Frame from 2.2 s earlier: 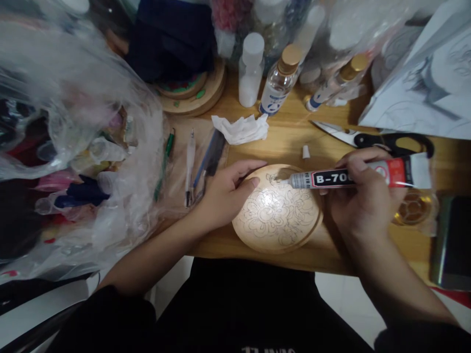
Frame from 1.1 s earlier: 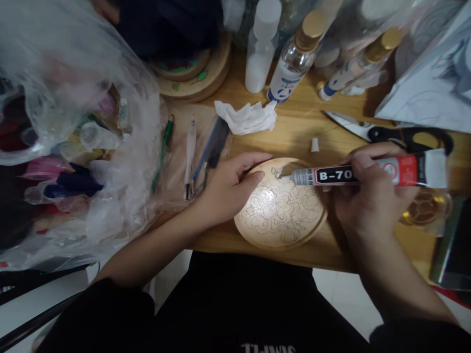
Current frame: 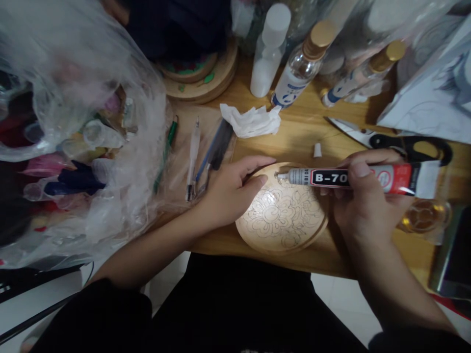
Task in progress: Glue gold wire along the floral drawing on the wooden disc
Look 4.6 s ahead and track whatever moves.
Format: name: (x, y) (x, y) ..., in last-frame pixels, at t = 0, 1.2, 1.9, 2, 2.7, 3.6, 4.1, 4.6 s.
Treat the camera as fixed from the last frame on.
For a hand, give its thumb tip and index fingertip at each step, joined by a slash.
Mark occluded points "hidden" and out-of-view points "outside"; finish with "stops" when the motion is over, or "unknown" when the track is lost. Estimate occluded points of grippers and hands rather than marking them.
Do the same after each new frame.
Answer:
B-7000 glue tube: (359, 178) (383, 176) (381, 177) (380, 177) (382, 178) (381, 178) (384, 178) (385, 178)
right hand: (351, 161)/(349, 168) (374, 158)/(378, 169) (376, 160)/(378, 171) (373, 159)/(374, 170) (374, 160)/(378, 166) (375, 160)/(381, 169) (378, 161)/(384, 169) (380, 164)/(387, 172)

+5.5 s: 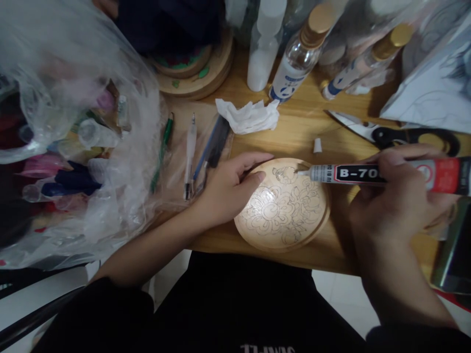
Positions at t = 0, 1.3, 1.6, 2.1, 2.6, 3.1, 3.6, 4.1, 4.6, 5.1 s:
B-7000 glue tube: (387, 175) (389, 178) (392, 176) (394, 173) (403, 169) (420, 167) (442, 158) (458, 161) hidden hidden
small white glue cap: (318, 145) (318, 145) (318, 145) (318, 145) (318, 145) (318, 145) (318, 145) (317, 129) hidden hidden
left hand: (268, 175)/(277, 160) (266, 175)/(277, 159) (266, 174)/(275, 159) (267, 174)/(275, 159) (266, 175)/(274, 160) (273, 185)/(268, 192) (308, 150)/(295, 159) (310, 133)/(303, 138) unknown
right hand: (378, 159)/(389, 169) (376, 162)/(382, 166) (379, 159)/(388, 167) (383, 153)/(390, 162) (409, 148)/(403, 160) (464, 127)/(438, 164) outside/(461, 152) outside unknown

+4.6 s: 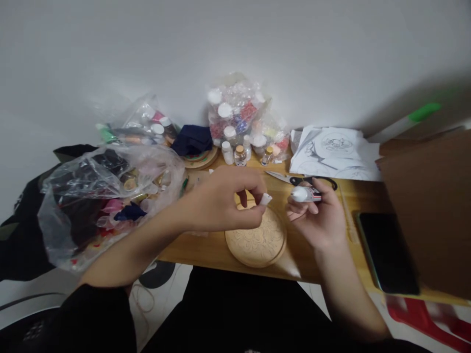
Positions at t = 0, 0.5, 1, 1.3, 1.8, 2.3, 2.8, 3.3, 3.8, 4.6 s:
B-7000 glue tube: (305, 195) (312, 209) (312, 213) (311, 214) (326, 213) (325, 217) (325, 215) (314, 204) (281, 189) (271, 186)
small white glue cap: (266, 199) (280, 231) (279, 236) (279, 235) (273, 235) (272, 239) (272, 235) (267, 215) hidden hidden
left hand: (259, 207)/(257, 210) (280, 242)/(260, 244) (279, 246)/(258, 249) (278, 245)/(254, 250) (274, 246)/(250, 252) (272, 247)/(253, 250) (269, 242)/(254, 244) (270, 224)/(256, 223) (270, 194)/(270, 189) (254, 178)/(258, 172)
right hand: (314, 178)/(310, 188) (321, 187)/(311, 197) (322, 192)/(313, 200) (319, 191)/(312, 201) (339, 185)/(330, 203) (337, 189)/(326, 205) (333, 190)/(325, 207) (320, 186)/(314, 198) (299, 199)/(289, 204) (311, 214)/(317, 202)

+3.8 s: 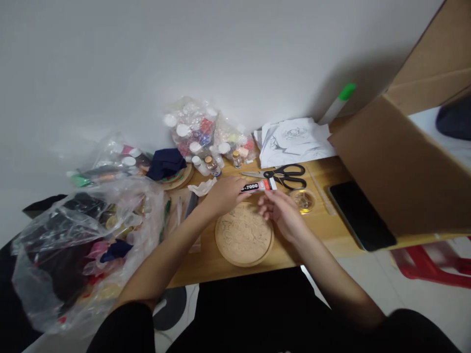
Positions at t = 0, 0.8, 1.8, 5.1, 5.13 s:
spool of gold wire: (302, 201) (299, 201) (211, 328) (189, 258) (189, 258)
left hand: (248, 193)/(248, 188) (229, 183)/(232, 177) (223, 296)/(231, 265) (198, 264)/(195, 240) (198, 264)/(195, 240)
right hand: (265, 190)/(263, 197) (289, 200)/(292, 189) (209, 308)/(209, 297) unknown

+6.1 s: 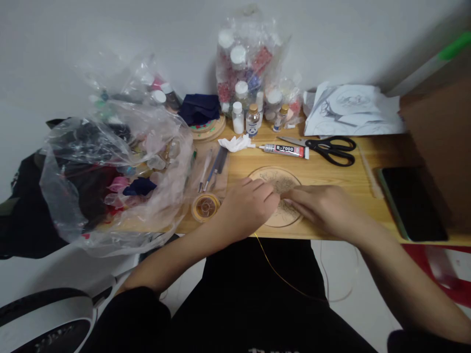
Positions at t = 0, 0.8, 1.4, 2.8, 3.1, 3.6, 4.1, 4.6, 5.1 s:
strand of gold wire: (313, 298) (300, 287) (298, 287) (297, 282) (298, 283) (293, 283) (292, 288) (293, 288) (293, 282)
left hand: (273, 196)/(269, 201) (274, 225)/(272, 227) (273, 211)/(276, 214) (306, 229)/(306, 230) (311, 229)/(310, 233) (288, 203)/(281, 213) (294, 197)/(285, 209) (305, 200)/(291, 207) (286, 243)/(276, 243)
right hand: (286, 201)/(283, 202) (288, 226)/(279, 228) (291, 217)/(285, 220) (314, 228)/(306, 226) (311, 233)/(305, 231) (295, 214)/(287, 211) (300, 209)/(299, 213) (300, 209)/(303, 212) (299, 247)/(291, 250)

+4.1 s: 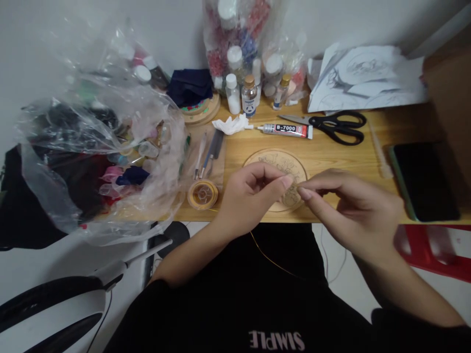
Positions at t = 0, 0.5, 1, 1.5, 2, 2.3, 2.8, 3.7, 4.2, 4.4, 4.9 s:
strand of gold wire: (291, 274) (291, 273) (291, 268) (272, 277) (276, 260) (288, 259) (284, 255) (278, 259) (271, 268) (269, 270) (266, 258)
left hand: (295, 178)/(284, 191) (307, 180)/(291, 190) (284, 227)/(274, 228) (265, 279)/(258, 275) (276, 259)/(267, 261) (270, 244)/(263, 250) (276, 244)/(266, 250) (278, 190)/(272, 197) (278, 192)/(269, 199) (277, 193)/(271, 200) (176, 167)/(177, 159)
right hand: (301, 192)/(300, 195) (301, 191)/(304, 194) (299, 231)/(290, 235) unknown

